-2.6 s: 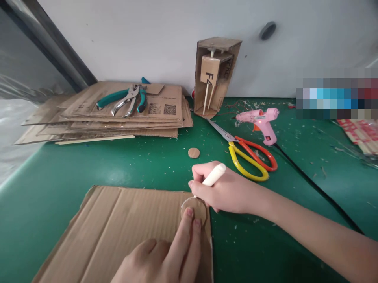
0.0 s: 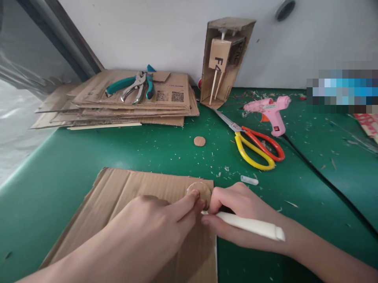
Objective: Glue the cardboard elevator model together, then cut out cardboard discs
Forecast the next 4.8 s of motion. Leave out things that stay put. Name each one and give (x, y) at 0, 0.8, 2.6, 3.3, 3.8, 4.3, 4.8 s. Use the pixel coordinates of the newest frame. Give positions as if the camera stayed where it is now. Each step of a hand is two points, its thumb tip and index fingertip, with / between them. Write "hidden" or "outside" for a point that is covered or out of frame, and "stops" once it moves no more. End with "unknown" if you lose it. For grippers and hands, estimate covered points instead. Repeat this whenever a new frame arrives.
white marker pen: (245, 225) (273, 247) (155, 197) (155, 221) (167, 206) (174, 198) (170, 191)
right hand: (205, 216)/(216, 220) (225, 215)/(245, 236) (167, 216)/(188, 211) (173, 229)/(183, 229) (176, 222)/(189, 219) (178, 213)/(189, 210) (175, 208)/(187, 204)

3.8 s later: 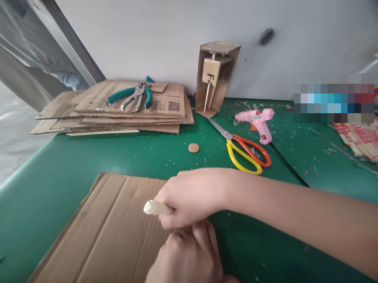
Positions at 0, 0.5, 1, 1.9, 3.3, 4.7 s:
white marker pen: (159, 208) (164, 201) (159, 196) (161, 180) (216, 176) hidden
large cardboard sheet: (125, 231) (125, 231) (125, 231) (125, 231) (125, 231) (126, 276)
larger cardboard disc: (191, 198) (191, 198) (191, 198) (191, 198) hidden (166, 156)
left hand: (217, 262)/(198, 216) (218, 259)/(197, 217) (223, 262)/(199, 215) outside/(202, 211) unknown
right hand: (168, 224)/(180, 221) (170, 215)/(180, 212) (167, 211)/(178, 207) (165, 193)/(178, 194) (220, 165)/(205, 156) unknown

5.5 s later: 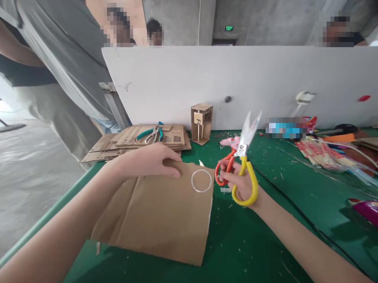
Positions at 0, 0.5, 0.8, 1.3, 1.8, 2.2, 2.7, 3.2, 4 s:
white marker pen: (201, 164) (201, 164) (201, 164) (201, 164) (201, 164) (201, 164) (201, 164) (201, 164) (189, 158)
large cardboard sheet: (158, 211) (161, 210) (161, 211) (168, 226) stops
scissors with yellow and orange handles: (241, 160) (258, 154) (258, 154) (257, 155) (265, 152) (279, 149) (235, 158) (234, 167) (234, 167)
left hand: (180, 174)/(181, 168) (178, 176)/(180, 170) (179, 175)/(181, 171) (221, 177)/(218, 168) (231, 182)/(224, 173) (225, 168)/(221, 169) unknown
right hand: (219, 169)/(221, 164) (229, 162)/(236, 156) (232, 161)/(237, 155) (226, 162)/(231, 156) (233, 158)/(238, 155) (248, 152)/(255, 148) (236, 168)/(240, 165) (235, 172)/(239, 169) (223, 183)/(224, 187)

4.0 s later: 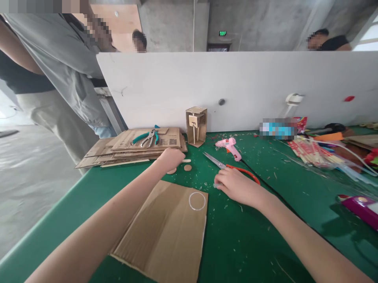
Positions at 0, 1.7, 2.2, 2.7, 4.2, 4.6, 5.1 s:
white marker pen: (184, 160) (175, 159) (175, 159) (175, 159) hidden hidden hidden
large cardboard sheet: (164, 228) (164, 228) (154, 234) (165, 227) (165, 115) stops
scissors with yellow and orange handles: (227, 168) (227, 171) (224, 162) (214, 177) (224, 172) stops
left hand: (180, 160)/(179, 162) (168, 182)/(167, 175) (161, 189)/(152, 183) (169, 174)/(151, 172) (165, 148)/(161, 141) (167, 151)/(164, 144) (168, 152)/(166, 145)
right hand: (218, 184)/(219, 188) (236, 182)/(233, 180) (222, 173)/(227, 175) (204, 199)/(206, 197) (215, 185)/(221, 180) (216, 182)/(221, 180) (215, 178)/(230, 184)

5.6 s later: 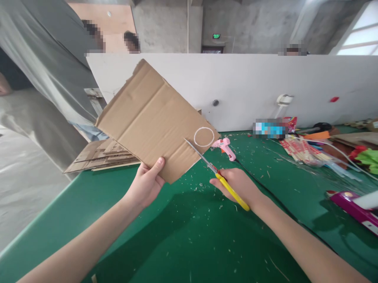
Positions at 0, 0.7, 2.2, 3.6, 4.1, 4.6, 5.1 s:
large cardboard sheet: (157, 120) (150, 106) (178, 127) (168, 110) (169, 119) (174, 124) (177, 120)
scissors with yellow and orange handles: (217, 175) (210, 179) (231, 161) (211, 179) (210, 179) stops
left hand: (164, 158)/(163, 148) (148, 143)/(144, 142) (176, 166)/(174, 164) (175, 166)/(174, 162) (176, 167)/(175, 165) (178, 172)/(179, 169) (178, 172)/(179, 170)
right hand: (208, 180)/(222, 185) (204, 189)/(211, 191) (215, 166)/(216, 170) (204, 187)/(217, 188) (204, 188)/(222, 190) (206, 190)/(220, 192) (204, 191)/(222, 193)

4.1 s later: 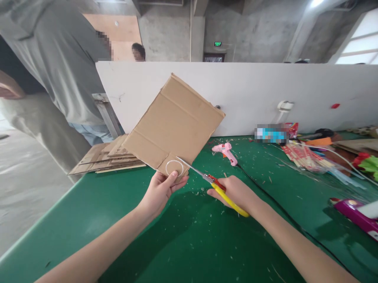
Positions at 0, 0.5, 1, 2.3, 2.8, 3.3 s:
large cardboard sheet: (174, 124) (178, 129) (182, 125) (155, 121) (198, 155) (198, 155)
scissors with yellow and orange handles: (213, 184) (214, 185) (213, 187) (233, 166) (246, 161) (251, 160)
small cardboard square with a white circle: hidden hidden hidden (149, 150) (168, 175) (164, 175)
left hand: (180, 171)/(178, 169) (182, 176)/(182, 173) (181, 176)/(182, 174) (152, 154)/(150, 151) (172, 173)/(170, 173) (169, 172)/(165, 177)
right hand: (206, 192)/(225, 195) (209, 194)/(223, 197) (207, 195)/(224, 198) (226, 163)/(221, 175) (226, 166)/(223, 160) (225, 164)/(226, 156)

